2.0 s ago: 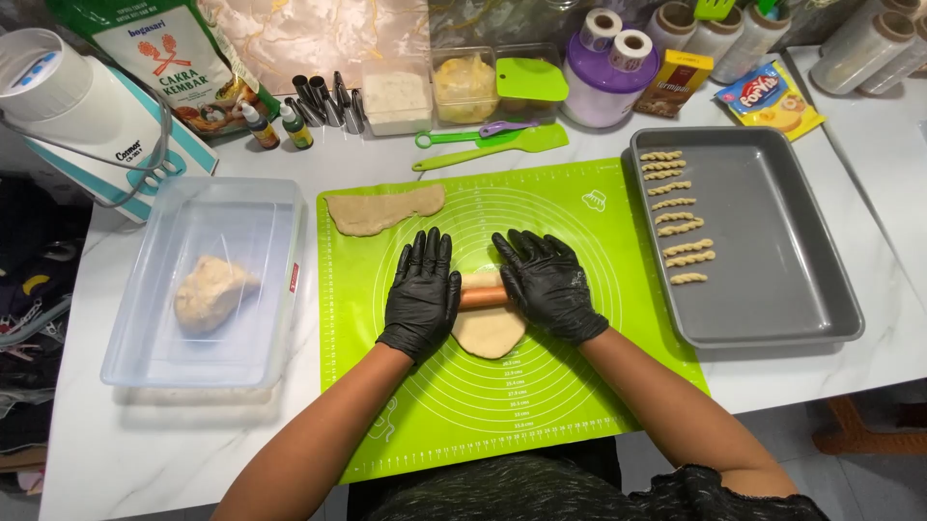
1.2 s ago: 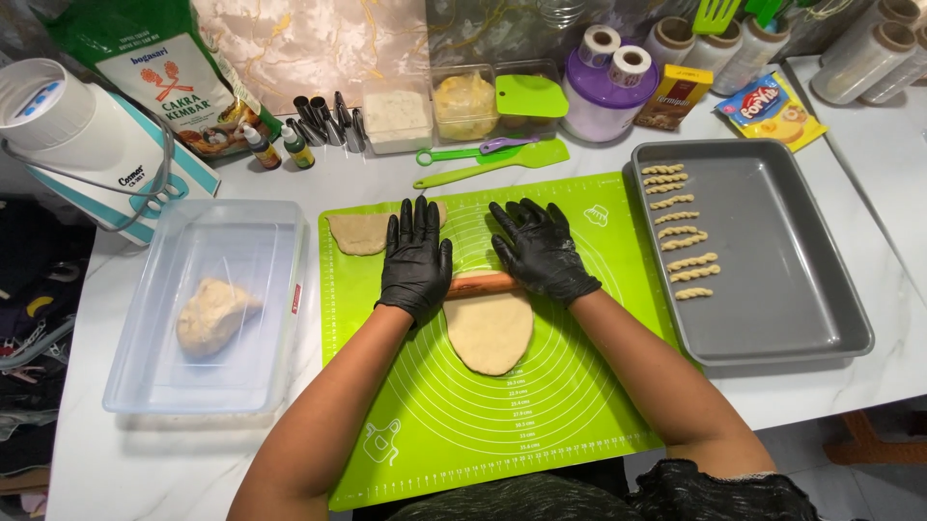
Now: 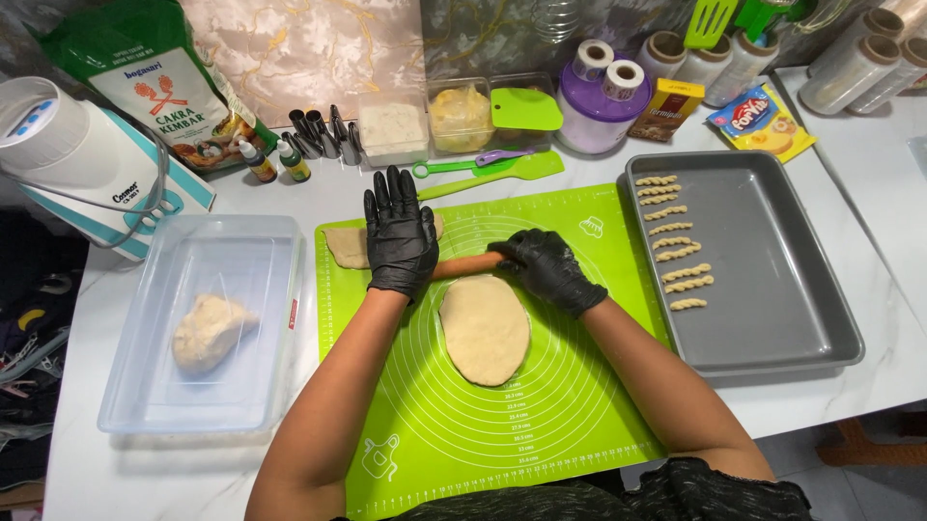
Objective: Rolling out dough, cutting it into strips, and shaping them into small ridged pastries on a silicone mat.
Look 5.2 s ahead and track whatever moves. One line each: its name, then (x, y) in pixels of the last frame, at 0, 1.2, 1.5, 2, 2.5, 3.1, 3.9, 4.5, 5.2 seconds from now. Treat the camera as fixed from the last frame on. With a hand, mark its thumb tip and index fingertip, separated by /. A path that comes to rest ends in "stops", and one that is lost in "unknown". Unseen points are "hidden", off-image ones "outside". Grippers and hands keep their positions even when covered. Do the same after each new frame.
wooden rolling pin: (469, 265) (484, 311) (485, 321) (489, 344) (487, 340) (492, 363) (495, 400) (497, 402) (481, 328)
left hand: (427, 212)/(407, 173) (451, 262)/(441, 224) (453, 282)/(443, 240) (466, 330)/(455, 286) (445, 293)/(434, 252) (454, 327)/(449, 282) (465, 388)/(464, 340) (469, 416)/(467, 391) (451, 296)/(433, 254)
right hand: (495, 264)/(492, 247) (485, 259)/(477, 235) (486, 276)/(478, 245) (496, 320)/(487, 285) (491, 283)/(486, 247) (502, 311)/(497, 273) (512, 370)/(510, 324) (521, 396)/(523, 390) (504, 292)/(502, 256)

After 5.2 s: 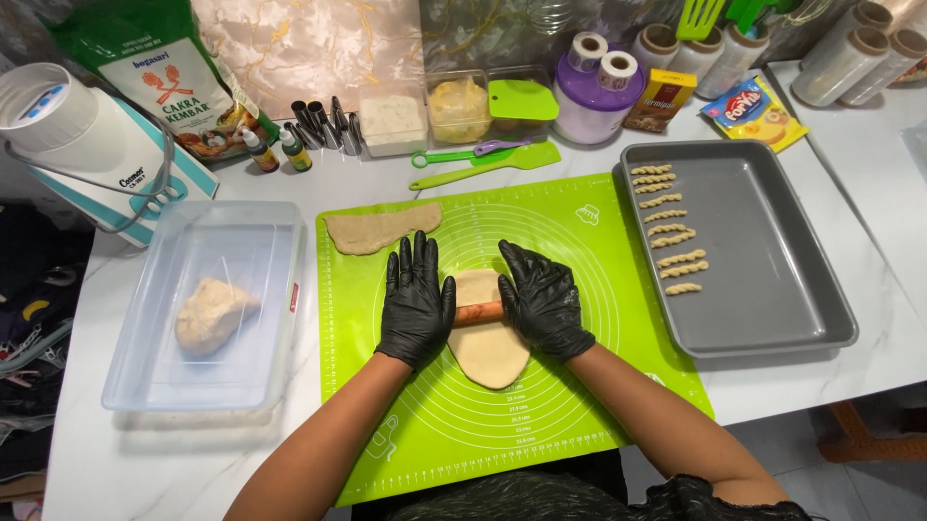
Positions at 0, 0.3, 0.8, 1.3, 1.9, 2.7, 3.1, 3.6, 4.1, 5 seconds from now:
wooden rolling pin: (479, 313) (475, 297) (471, 275) (477, 271) (475, 260) (464, 242) (469, 272) (480, 276) (489, 317) (495, 349)
left hand: (450, 282)/(432, 240) (445, 255)/(428, 215) (429, 213)/(414, 177) (447, 230)/(432, 187) (457, 234)/(446, 195) (442, 195)/(428, 163) (451, 231)/(439, 193) (459, 250)/(444, 210) (473, 334)/(463, 288) (469, 330)/(462, 283)
right hand: (502, 277)/(500, 242) (496, 254)/(493, 216) (494, 217)/(493, 184) (497, 234)/(493, 202) (486, 234)/(472, 207) (476, 239)/(484, 223) (483, 259)/(481, 238) (480, 237)/(477, 206) (506, 312)/(517, 269) (498, 311)/(505, 266)

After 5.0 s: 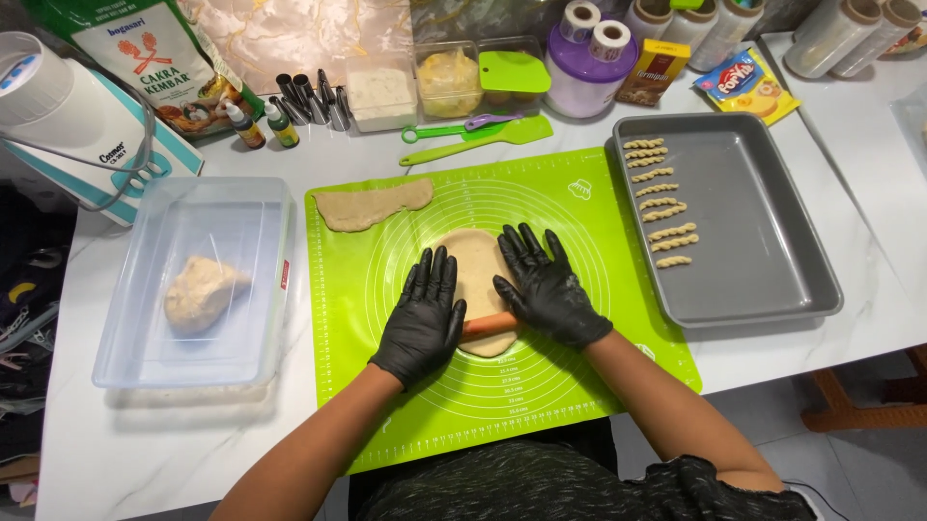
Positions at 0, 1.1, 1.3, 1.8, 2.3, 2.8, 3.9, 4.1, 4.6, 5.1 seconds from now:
wooden rolling pin: (488, 324) (586, 275) (634, 250) (645, 246) (564, 252) (492, 309) (480, 257) (479, 247) (474, 221) (465, 215)
oval sheet of dough: (478, 291) (481, 298) (481, 301) (504, 243) (481, 285) stops
left hand: (462, 305)/(454, 259) (486, 247)/(471, 236) (479, 265)/(469, 258) (516, 206)/(505, 203) (502, 365)/(494, 341) (469, 298)/(464, 257) (458, 253)/(451, 214) (455, 234)/(448, 197) (452, 184)/(437, 149) (436, 169)/(418, 140)
right hand: (491, 287)/(498, 242) (577, 299)/(589, 273) (620, 276)/(620, 250) (634, 276)/(628, 253) (575, 289)/(584, 265) (501, 308)/(501, 279) (497, 246)/(494, 215) (494, 229)/(490, 198) (472, 185)/(468, 155) (475, 226)/(465, 198)

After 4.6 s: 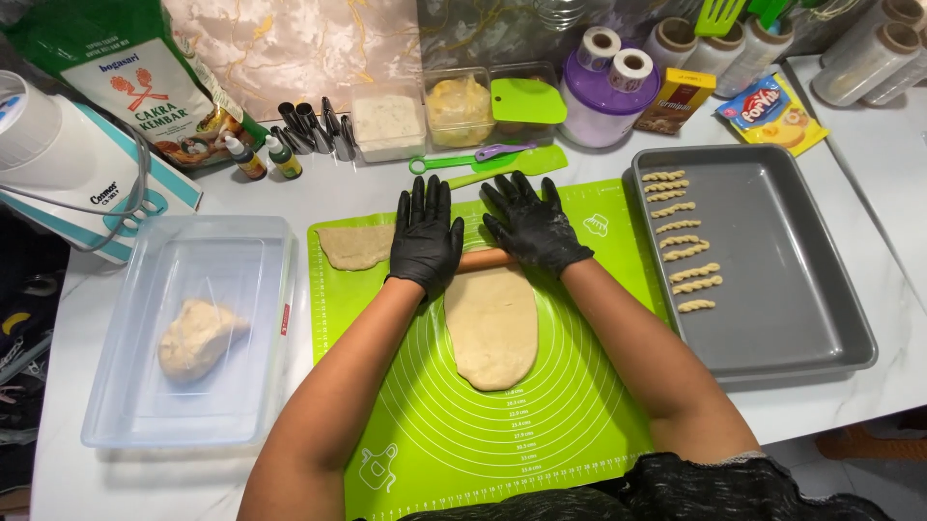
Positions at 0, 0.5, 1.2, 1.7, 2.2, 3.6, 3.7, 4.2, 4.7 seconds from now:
wooden rolling pin: (485, 259) (475, 253) (475, 309) (492, 309) (497, 350) (510, 430) (509, 399) (492, 318) (479, 272)
left hand: (462, 221)/(446, 184) (445, 203)/(427, 173) (456, 250)/(448, 205) (459, 266)/(446, 224) (469, 336)/(461, 293) (441, 442)/(489, 430) (434, 409)/(487, 395) (480, 320)/(463, 273) (452, 218)/(435, 184)
right hand: (483, 222)/(479, 189) (486, 266)/(476, 238) (483, 308)/(488, 294) (495, 242)/(493, 213) (505, 321)/(507, 275) (555, 426)/(529, 413) (547, 394)/(528, 381) (509, 307)/(503, 273) (488, 223)/(497, 188)

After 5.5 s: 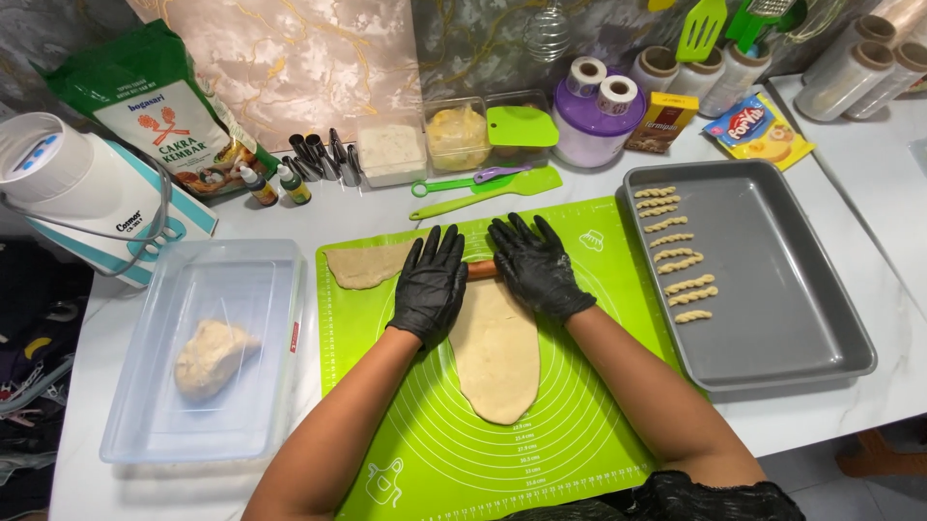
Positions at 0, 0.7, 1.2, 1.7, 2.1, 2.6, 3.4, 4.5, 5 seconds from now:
wooden rolling pin: (481, 269) (478, 244) (483, 315) (500, 337) (505, 368) (511, 407) (508, 425) (567, 276) (590, 237)
left hand: (466, 267)/(464, 236) (462, 220)/(448, 194) (458, 285)/(453, 251) (466, 294)/(462, 257) (475, 349)/(477, 305) (485, 433)/(496, 385) (486, 412)/(492, 369) (539, 409)/(537, 345) (520, 350)/(521, 309)
right hand: (496, 257)/(486, 231) (487, 258)/(488, 228) (504, 313)/(497, 297) (504, 264)/(505, 239) (511, 324)/(510, 281) (530, 389)/(519, 345) (510, 384)/(498, 338) (587, 302)/(586, 265) (594, 249)/(603, 214)

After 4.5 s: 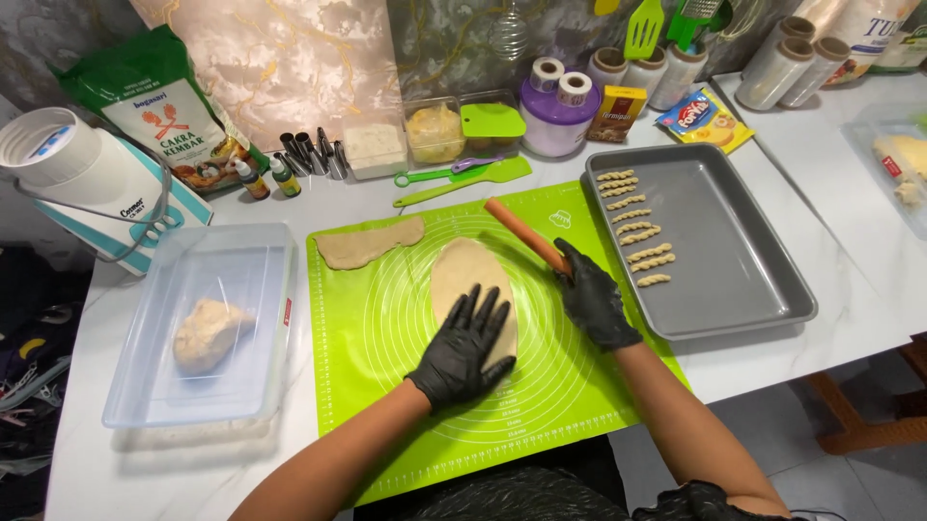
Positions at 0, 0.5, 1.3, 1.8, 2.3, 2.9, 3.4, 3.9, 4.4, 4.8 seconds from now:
wooden rolling pin: (537, 245) (558, 214) stops
green plastic dough scraper: (492, 120) (492, 120) (487, 117) (520, 87) (541, 166) (516, 249) (499, 248) (492, 246) (497, 269) (497, 260)
left hand: (516, 362)/(511, 303) (498, 313)/(497, 277) (486, 273)/(467, 232) (448, 248)/(433, 212) (523, 314)/(515, 271) (483, 317)/(470, 274) stops
right hand: (558, 273)/(555, 239) (564, 229)/(570, 197) (512, 136)/(495, 117) (547, 112)/(534, 100) (531, 186)/(531, 157) (516, 268)/(526, 216) (502, 273)/(510, 220) (500, 271)/(495, 215) (508, 297)/(501, 243) (504, 283)/(500, 228)

